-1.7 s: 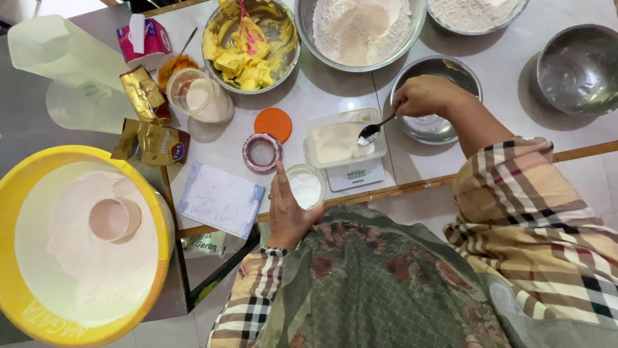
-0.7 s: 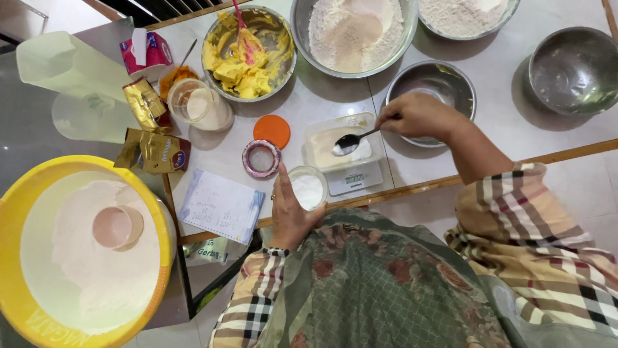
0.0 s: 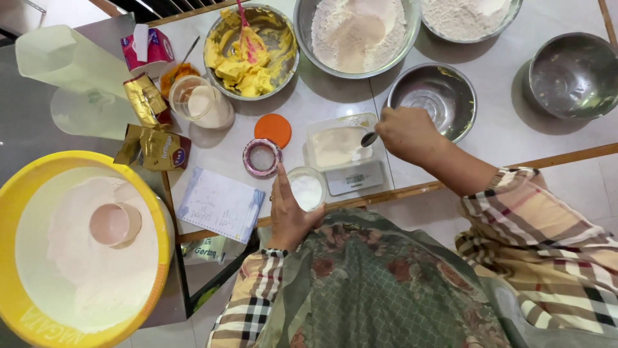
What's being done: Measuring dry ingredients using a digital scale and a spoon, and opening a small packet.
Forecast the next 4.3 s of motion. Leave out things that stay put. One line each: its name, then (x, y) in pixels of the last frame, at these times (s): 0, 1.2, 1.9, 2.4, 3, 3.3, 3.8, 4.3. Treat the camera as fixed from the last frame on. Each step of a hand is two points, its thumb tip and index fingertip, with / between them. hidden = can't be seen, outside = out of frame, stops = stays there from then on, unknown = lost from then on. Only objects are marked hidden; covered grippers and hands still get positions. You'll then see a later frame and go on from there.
metal spoon: (374, 135) (375, 138) (376, 130) (360, 141) (366, 131) (365, 142) (369, 143) (373, 143)
right hand: (386, 131)/(389, 135) (384, 126)/(381, 130) (393, 125)/(389, 123) (375, 136)/(370, 132) (383, 131)/(386, 136) (374, 138)/(378, 138) (363, 140)/(368, 141) (378, 128)/(379, 129)

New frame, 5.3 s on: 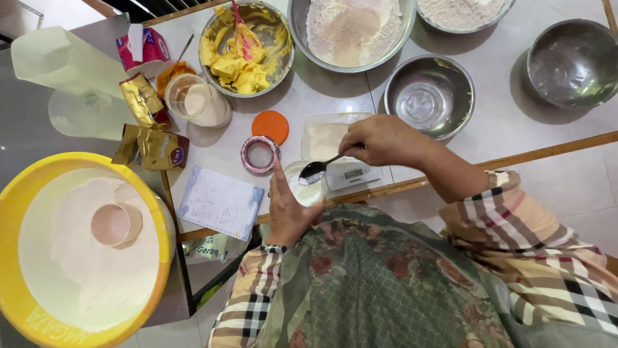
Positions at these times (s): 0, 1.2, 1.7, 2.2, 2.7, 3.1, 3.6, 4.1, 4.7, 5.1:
metal spoon: (329, 161) (419, 96) (436, 115) (430, 116) (429, 124) (429, 119) (432, 114) (435, 109) stops
small clear jar of white powder: (305, 184) (217, 160) (204, 143) stops
clear rectangular plastic container: (339, 138) (339, 138) (339, 138) (339, 138) (339, 138) (343, 138) (443, 75) outside outside outside
left hand: (323, 199)/(274, 158) (240, 159)/(164, 157) (223, 136)/(164, 146) (165, 145)/(118, 136) (306, 144)/(293, 145) (310, 151)/(310, 161) (393, 94)/(370, 85) (337, 173)/(314, 153) (334, 179)/(310, 158) (331, 177)/(306, 157)
right hand: (344, 155)/(342, 152) (438, 108)/(432, 100) (447, 127)/(444, 119) (439, 130)/(438, 121) (436, 135)/(435, 130) (420, 136)/(432, 125) (473, 73)/(469, 62) outside outside outside

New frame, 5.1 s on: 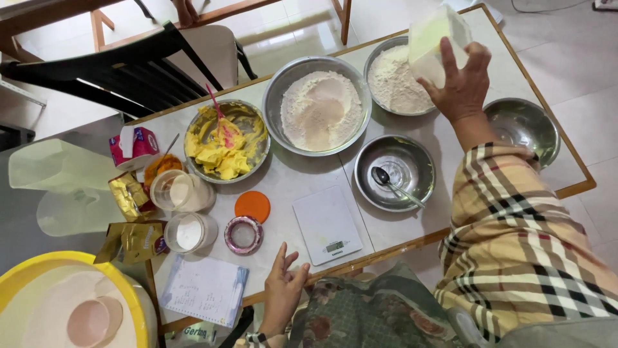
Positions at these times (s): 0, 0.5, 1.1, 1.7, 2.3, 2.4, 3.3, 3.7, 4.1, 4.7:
clear rectangular plastic container: (439, 43) (332, 182) (320, 216) (327, 236) stops
gold and red Fermipan yeast packet: (135, 242) (132, 242) (138, 240) (95, 247) (378, 211) (378, 205) (364, 201) (365, 203) (371, 203) (370, 203)
left hand: (306, 264)/(282, 243) (143, 257)/(106, 256) (109, 247)/(109, 249) (57, 263)/(55, 274) (338, 215)/(333, 213) (335, 209)/(331, 207) (315, 209)/(315, 206) (317, 213)/(316, 210) (326, 207)/(325, 203) (327, 207)/(326, 205)
right hand: (419, 75)/(445, 38) (355, 171)/(359, 172) (334, 206)/(339, 196) (358, 221)/(356, 207) (399, 224)/(378, 206) (396, 218)/(387, 199) (373, 221)/(391, 194) (374, 224)/(390, 198) (384, 216)/(389, 200) (384, 215)/(386, 202)

